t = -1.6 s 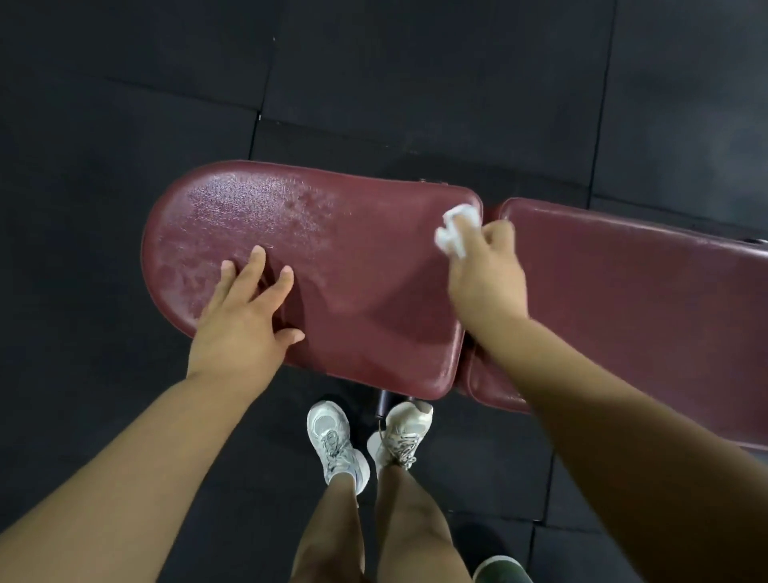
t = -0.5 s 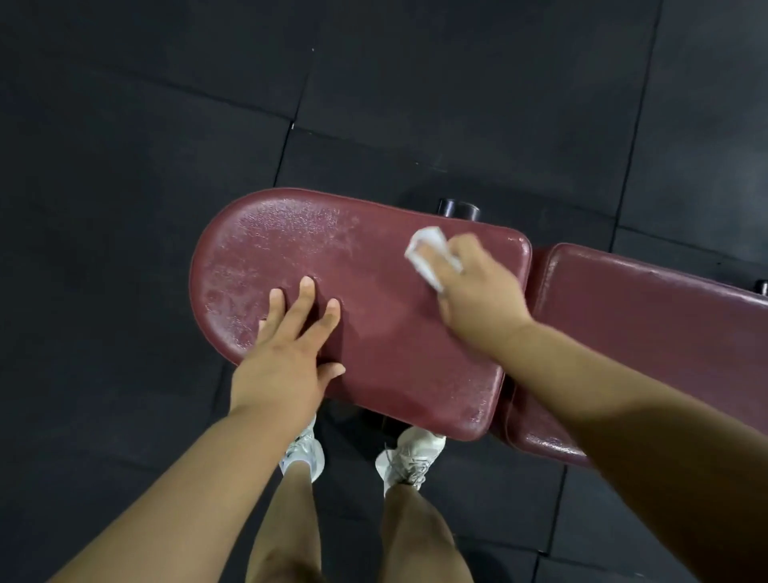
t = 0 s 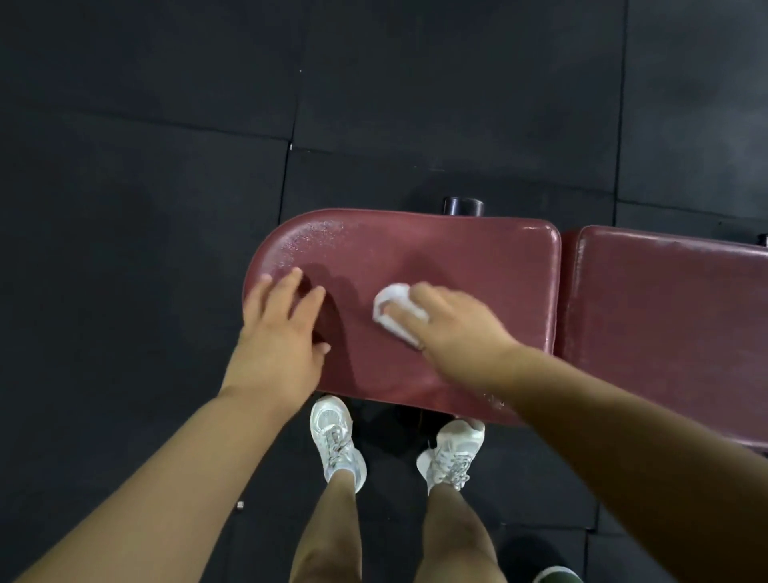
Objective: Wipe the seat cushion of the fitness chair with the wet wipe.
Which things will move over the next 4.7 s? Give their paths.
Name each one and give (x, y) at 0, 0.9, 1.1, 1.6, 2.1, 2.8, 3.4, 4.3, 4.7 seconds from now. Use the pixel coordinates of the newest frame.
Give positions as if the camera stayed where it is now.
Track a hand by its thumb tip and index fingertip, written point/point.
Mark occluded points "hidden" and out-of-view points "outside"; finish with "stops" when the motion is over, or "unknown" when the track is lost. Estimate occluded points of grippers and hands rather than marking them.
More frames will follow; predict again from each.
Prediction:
white wet wipe: (397, 310) (421, 373) (447, 386) (387, 291) (360, 254) (307, 225) (260, 383) (457, 405) outside
left hand: (325, 338)/(314, 280) (314, 339)/(293, 272) (313, 340)/(292, 272) (300, 328)/(291, 270) (271, 323)/(246, 273) (232, 363)/(244, 333) (205, 374)/(218, 355) (224, 465)/(239, 430) outside/(430, 568)
right hand: (427, 334)/(397, 301) (414, 396)/(416, 350) (436, 404)/(432, 373) (394, 331)/(379, 289) (367, 271)/(353, 246) (306, 252)/(290, 221) (304, 382)/(278, 378) (478, 426)/(439, 424) outside

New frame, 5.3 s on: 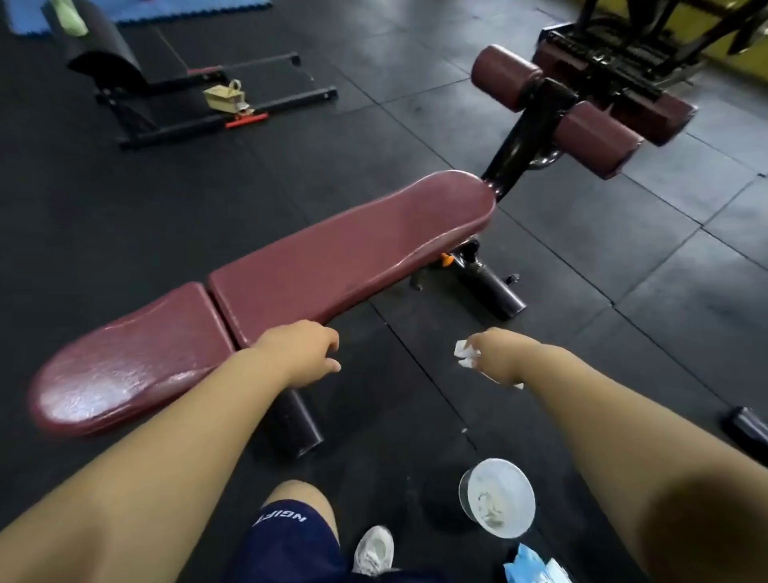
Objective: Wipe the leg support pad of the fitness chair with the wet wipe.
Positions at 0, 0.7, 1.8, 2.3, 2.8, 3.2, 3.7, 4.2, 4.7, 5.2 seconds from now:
white wet wipe: (466, 353) (596, 207) (643, 106) (593, 96) (609, 117) (587, 100) (631, 128) (594, 101) (587, 104) (629, 123)
left hand: (343, 359)/(338, 347) (488, 190)/(481, 185) (595, 119)/(583, 113) (585, 121)/(565, 109) (586, 121)/(566, 108) (592, 122)/(570, 110) (614, 126)/(567, 120) (622, 121)/(574, 110) (609, 135)/(569, 123) (620, 128)/(578, 110)
right hand: (471, 360)/(479, 365) (592, 214)/(611, 209) (645, 112)/(641, 102) (599, 96)/(588, 96) (617, 116)/(604, 118) (596, 101)/(587, 101) (639, 128)/(629, 126) (601, 104)/(593, 104) (596, 105)/(590, 106) (636, 125)/(631, 122)

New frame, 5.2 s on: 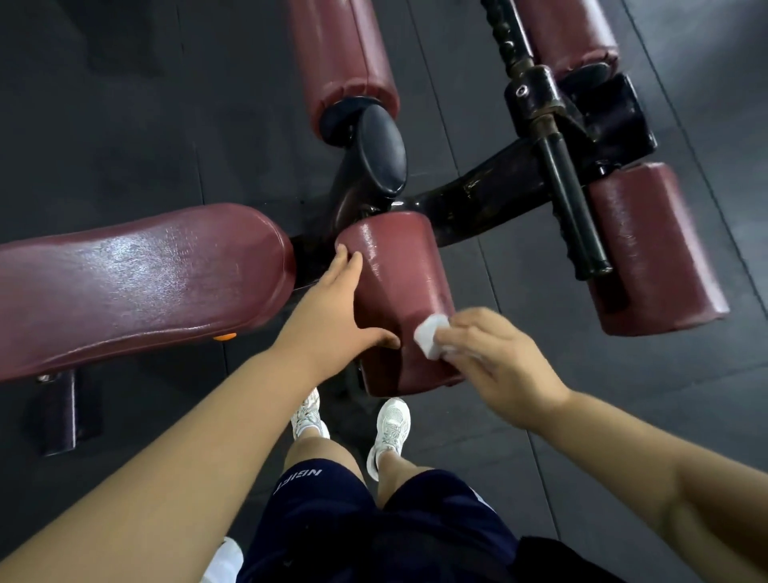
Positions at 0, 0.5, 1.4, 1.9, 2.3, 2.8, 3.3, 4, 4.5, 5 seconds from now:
white wet wipe: (432, 335) (418, 199) (425, 207) (432, 304) (423, 231) (421, 306) (406, 290) (413, 210) (434, 333) (424, 232)
left hand: (403, 340)/(359, 240) (414, 342)/(369, 241) (428, 346)/(381, 240) (389, 353)/(356, 260) (408, 351)/(370, 252) (398, 350)/(364, 254) (345, 355)/(345, 283) (383, 343)/(355, 264) (413, 347)/(377, 254) (388, 341)/(359, 262)
right hand: (447, 347)/(432, 337) (422, 211)/(410, 198) (427, 215)/(416, 199) (443, 314)/(435, 305) (427, 250)/(420, 235) (430, 312)/(418, 299) (420, 308)/(406, 293) (414, 224)/(407, 204) (441, 345)/(428, 328) (422, 246)/(416, 229)

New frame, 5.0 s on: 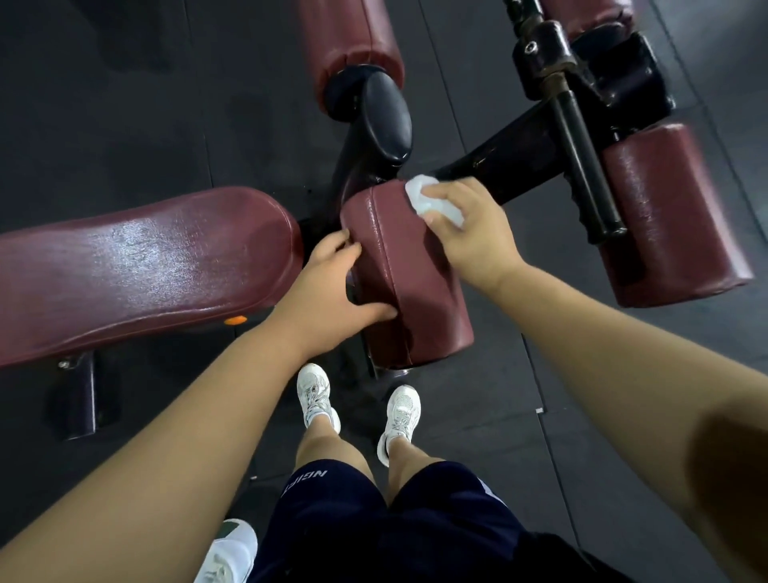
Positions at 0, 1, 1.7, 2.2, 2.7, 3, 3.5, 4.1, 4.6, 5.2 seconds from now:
white wet wipe: (430, 200) (458, 367) (670, 379) outside outside (708, 113) (737, 240) (701, 125) (726, 186) (739, 250)
left hand: (394, 310)/(364, 232) (373, 335)/(371, 294) (552, 356)/(549, 302) (757, 341)/(722, 295) (725, 206)/(687, 169) (715, 191)/(676, 126) (685, 203)/(658, 142) (732, 227)/(670, 177) (727, 239)/(658, 184) (758, 243)/(680, 165)
right hand: (428, 214)/(421, 197) (473, 370)/(448, 360) (680, 387)/(658, 369) outside outside (712, 123)/(689, 111) (754, 253)/(733, 238) (714, 140)/(690, 127) (743, 202)/(721, 197) (755, 259)/(745, 244)

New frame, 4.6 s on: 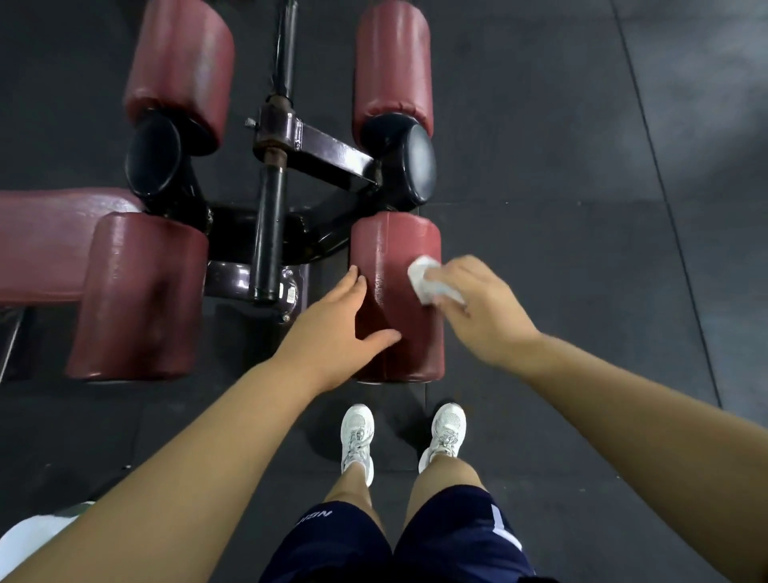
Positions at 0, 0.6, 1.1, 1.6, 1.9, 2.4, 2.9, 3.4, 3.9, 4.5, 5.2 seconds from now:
white wet wipe: (427, 280) (430, 344) (425, 225) (417, 263) (417, 244) (415, 260) (424, 342) (424, 219) (419, 302) (430, 327) (424, 290)
left hand: (397, 329)/(367, 264) (421, 340)/(384, 251) (381, 354)/(363, 270) (378, 364)/(367, 270) (401, 349)/(367, 244) (376, 357)/(353, 247) (381, 374)/(366, 255) (399, 383)/(391, 251) (380, 378)/(370, 253) (380, 371)/(375, 254) (378, 371)/(357, 258)
right hand: (439, 298)/(424, 289) (449, 357)/(428, 339) (433, 240)/(419, 225) (425, 278)/(412, 270) (428, 262)/(414, 245) (428, 273)/(413, 258) (438, 359)/(421, 337) (430, 235)/(421, 214) (432, 314)/(415, 304) (439, 341)/(424, 323) (435, 310)/(421, 297)

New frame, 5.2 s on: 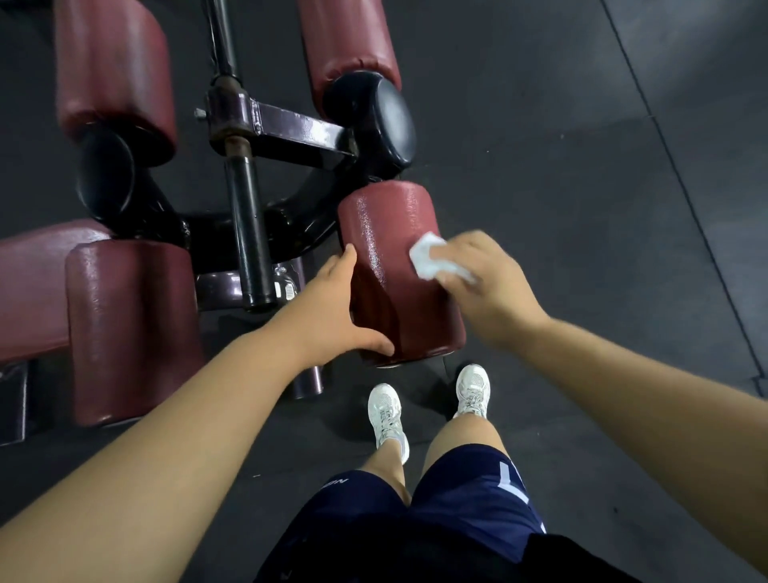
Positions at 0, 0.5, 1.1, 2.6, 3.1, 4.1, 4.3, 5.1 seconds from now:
white wet wipe: (431, 257) (430, 195) (437, 298) (585, 145) (608, 11) outside outside (304, 22)
maroon leg roller pad: (401, 272) (402, 273) (399, 272) (405, 289) stops
left hand: (401, 352)/(353, 238) (432, 326)/(364, 215) (418, 322)/(361, 218) (465, 217)/(444, 180) (511, 125)/(469, 102) outside outside outside/(340, 53)
right hand: (446, 276)/(429, 266) (433, 206)/(422, 184) (453, 314)/(433, 295) (585, 155)/(619, 168) (630, 2)/(609, 27) outside outside (311, 9)/(311, 40)

